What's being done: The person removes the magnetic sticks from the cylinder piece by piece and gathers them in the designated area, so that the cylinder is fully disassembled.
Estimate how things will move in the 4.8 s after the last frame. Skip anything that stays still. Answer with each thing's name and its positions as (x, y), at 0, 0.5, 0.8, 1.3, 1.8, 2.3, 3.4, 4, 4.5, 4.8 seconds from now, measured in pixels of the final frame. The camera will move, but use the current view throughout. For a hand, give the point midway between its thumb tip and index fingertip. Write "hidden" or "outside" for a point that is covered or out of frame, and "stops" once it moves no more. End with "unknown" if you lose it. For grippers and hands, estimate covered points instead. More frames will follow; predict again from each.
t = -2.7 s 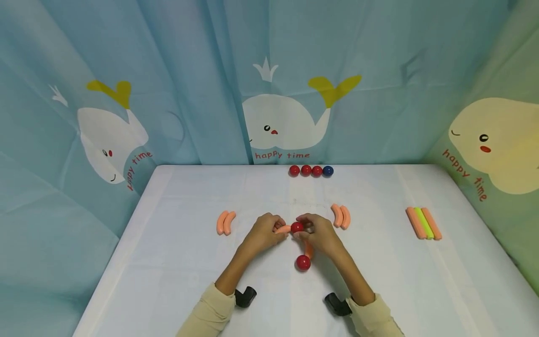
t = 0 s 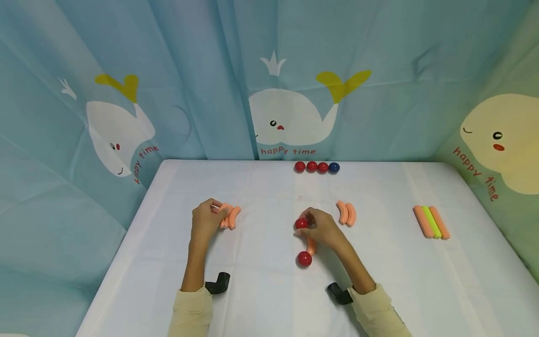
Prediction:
red magnetic ball: (302, 224) (300, 223) (300, 224) (301, 224) (301, 224) (298, 227) (293, 225) (293, 225) (287, 223) (286, 216)
red magnetic ball: (304, 258) (304, 258) (304, 258) (304, 258) (304, 258) (312, 258) (319, 250) stops
curved orange magnetic stick: (312, 244) (311, 244) (311, 243) (311, 244) (311, 243) (311, 239) (306, 230) stops
left hand: (236, 208) (231, 207) (232, 208) (231, 207) (244, 198) (298, 221) (308, 227) (307, 226) (301, 223) (299, 215)
right hand: (310, 227) (309, 227) (309, 227) (309, 227) (315, 228) (320, 235) (315, 230) stops

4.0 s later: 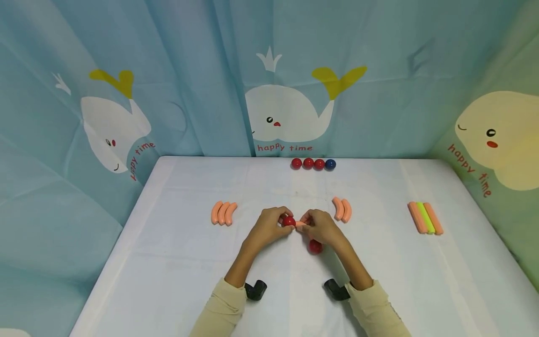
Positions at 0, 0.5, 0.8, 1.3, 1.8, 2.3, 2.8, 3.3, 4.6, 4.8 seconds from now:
red magnetic ball: (289, 221) (283, 219) (282, 212) (279, 180) (284, 166) stops
red magnetic ball: (315, 246) (316, 247) (313, 248) (307, 247) (306, 247) (305, 247) (305, 247) (305, 248) (290, 237) (290, 235)
curved orange magnetic stick: (302, 226) (302, 226) (302, 226) (302, 225) (302, 225) (302, 223) (302, 223) (302, 224) (306, 237) (306, 237)
left hand: (303, 223) (297, 219) (295, 211) (293, 180) (297, 166) (297, 163) (297, 162) (298, 163) (293, 216) (293, 229)
right hand: (311, 226) (311, 227) (311, 227) (312, 225) (312, 226) (311, 225) (312, 226) (312, 226) (315, 240) (316, 240)

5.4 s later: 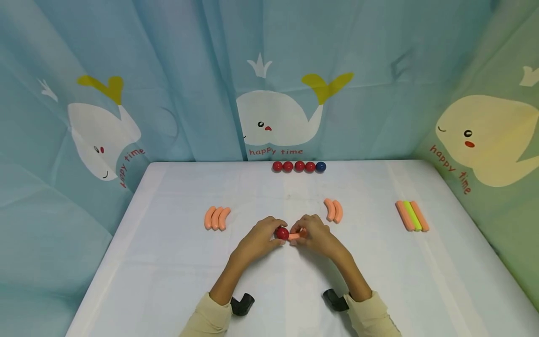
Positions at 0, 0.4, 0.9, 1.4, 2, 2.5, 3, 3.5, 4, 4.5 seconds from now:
red magnetic ball: (282, 233) (282, 234) (282, 233) (279, 232) (278, 231) (272, 202) (266, 175) (266, 166) stops
left hand: (296, 234) (296, 234) (297, 234) (294, 233) (292, 231) (286, 202) (278, 174) (278, 166) stops

